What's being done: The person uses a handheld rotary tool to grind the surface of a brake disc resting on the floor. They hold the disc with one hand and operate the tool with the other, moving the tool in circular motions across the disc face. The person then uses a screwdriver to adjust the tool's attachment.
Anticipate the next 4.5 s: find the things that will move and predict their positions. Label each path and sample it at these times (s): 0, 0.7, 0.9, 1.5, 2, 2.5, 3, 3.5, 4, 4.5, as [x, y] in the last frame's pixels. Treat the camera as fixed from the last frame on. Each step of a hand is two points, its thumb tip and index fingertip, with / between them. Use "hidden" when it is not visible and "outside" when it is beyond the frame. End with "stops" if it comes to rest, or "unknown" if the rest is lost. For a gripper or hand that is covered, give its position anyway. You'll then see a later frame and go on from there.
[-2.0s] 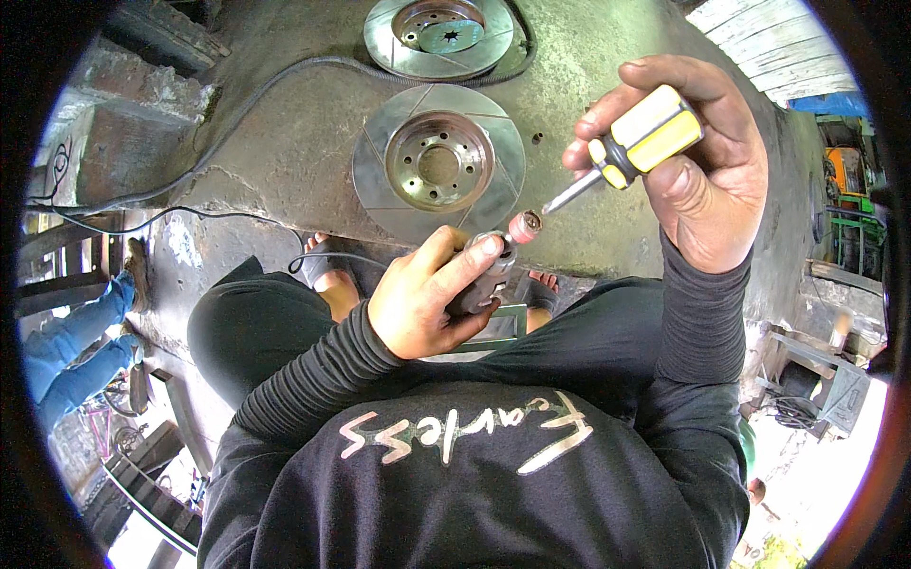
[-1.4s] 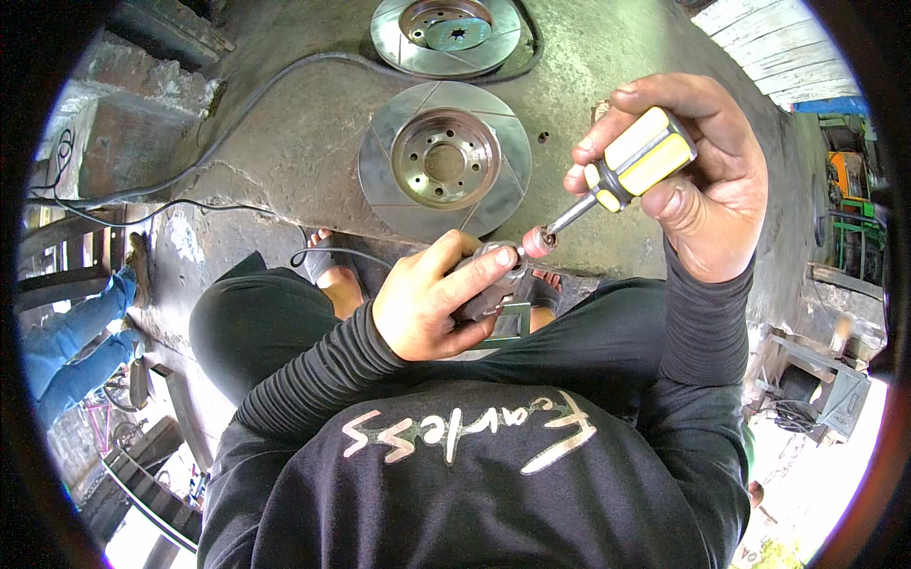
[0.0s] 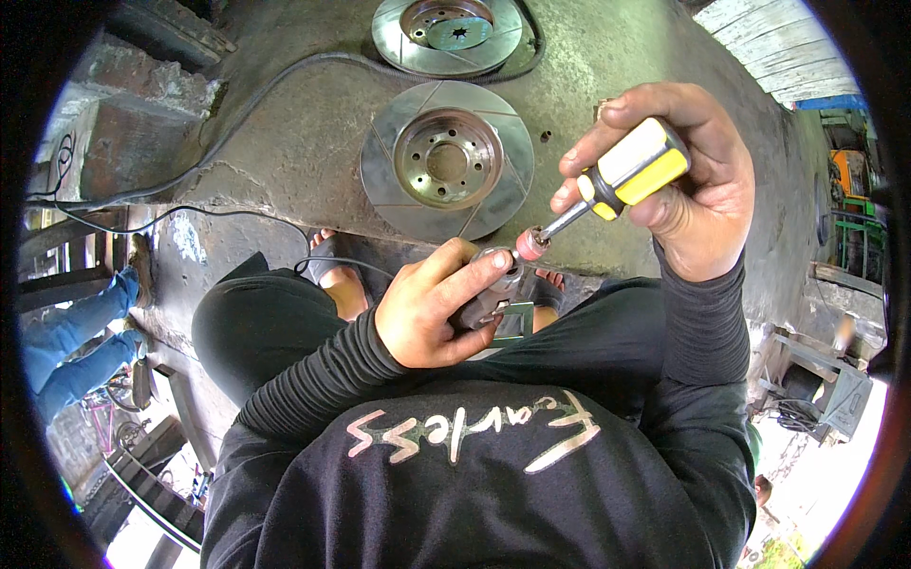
yellow and black stubby screwdriver: [623, 175] [622, 185] [596, 169] [589, 130] [537, 406] [523, 521] outside [438, 559] [446, 556] [437, 557]
gray corded rotary tool: [487, 293] [493, 309] [484, 297] [478, 285] [408, 430] [398, 473] [407, 463] [409, 441] stops
small pink sanding sleeve: [531, 245] [541, 259] [518, 248] [526, 222] [443, 389] [421, 461] [445, 466] [446, 447] stops
left hand: [482, 315]/[506, 242] [489, 336]/[517, 268] [498, 328]/[498, 242] [510, 337]/[503, 259] [433, 482]/[453, 397] [411, 506]/[422, 445] [435, 484]/[433, 458] [437, 466]/[438, 437] stops
right hand: [653, 222]/[611, 85] [671, 219]/[598, 78] [644, 195]/[580, 68] [606, 130]/[570, 62] [550, 454]/[555, 268] [505, 546]/[578, 446] outside [467, 566]/[398, 542] outside/[402, 548] outside

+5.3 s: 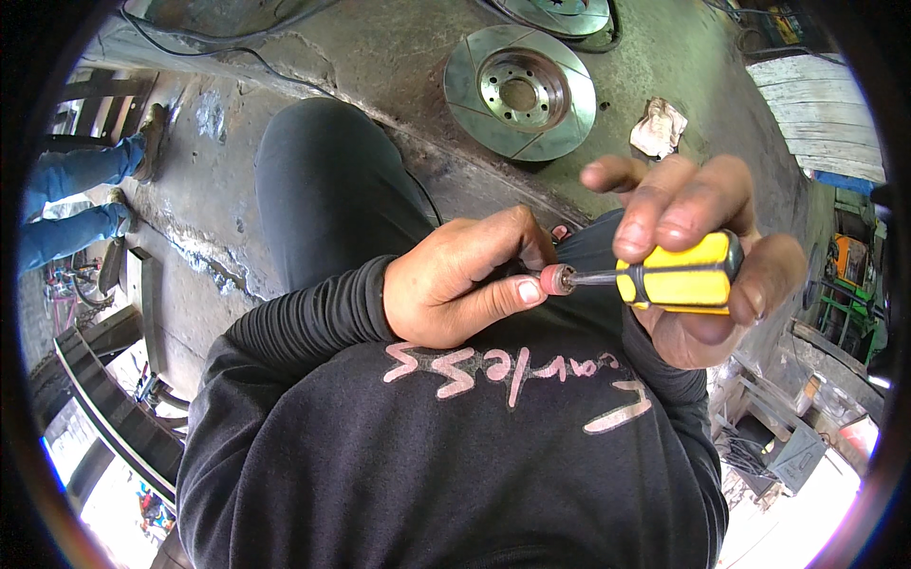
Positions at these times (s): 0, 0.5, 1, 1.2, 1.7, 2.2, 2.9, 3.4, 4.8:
yellow and black stubby screwdriver: [665, 275] [663, 272] [662, 268] [667, 265] [670, 257] [696, 238] [648, 276] [637, 265] [662, 250]
left hand: [544, 297]/[536, 273] [545, 298]/[536, 274] [543, 302]/[539, 275] [544, 298]/[537, 271] [542, 301]/[538, 275] [539, 295]/[536, 270] [543, 289]/[537, 254] stops
right hand: [706, 349]/[737, 324] [704, 378]/[744, 339] [702, 360]/[761, 301] [719, 317]/[764, 249] [720, 319]/[764, 232] [775, 244]/[796, 202] [550, 290]/[606, 271] [562, 298]/[612, 271] [779, 309]/[781, 217]

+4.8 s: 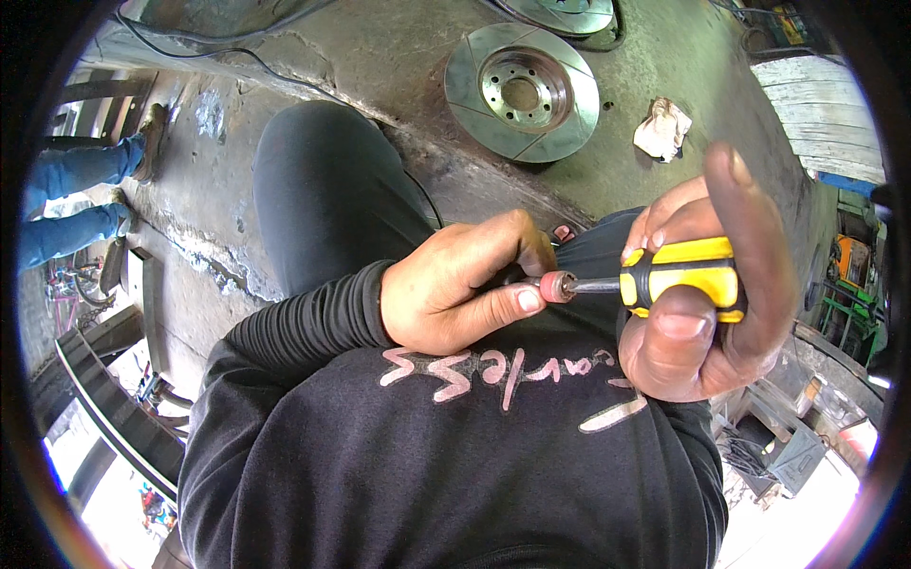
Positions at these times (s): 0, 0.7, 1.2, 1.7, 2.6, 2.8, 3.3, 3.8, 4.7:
yellow and black stubby screwdriver: [669, 276] [670, 270] [686, 257] [617, 270] [766, 264] [686, 253] [640, 273] [640, 275] [618, 266]
gray corded rotary tool: [510, 275] [508, 276] [507, 270] [509, 267] [514, 269] [512, 266] [514, 262] stops
small pink sanding sleeve: [555, 286] [556, 287] [550, 283] [556, 276] [722, 246] [624, 249] [572, 264] [570, 266] [581, 278]
left hand: [542, 308]/[536, 271] [540, 305]/[535, 278] [539, 303]/[535, 274] [539, 298]/[534, 268] [538, 294]/[529, 271] [538, 292]/[528, 269] [541, 299]/[528, 261] [544, 304]/[529, 263] [543, 286]/[532, 256]
right hand: [785, 341]/[796, 250] [739, 312]/[756, 254] [767, 288]/[772, 221] [534, 321]/[565, 249] [685, 320]/[707, 232] [629, 284]/[655, 221] [568, 287]/[583, 255] [571, 281]/[578, 256] [560, 292]/[584, 288]

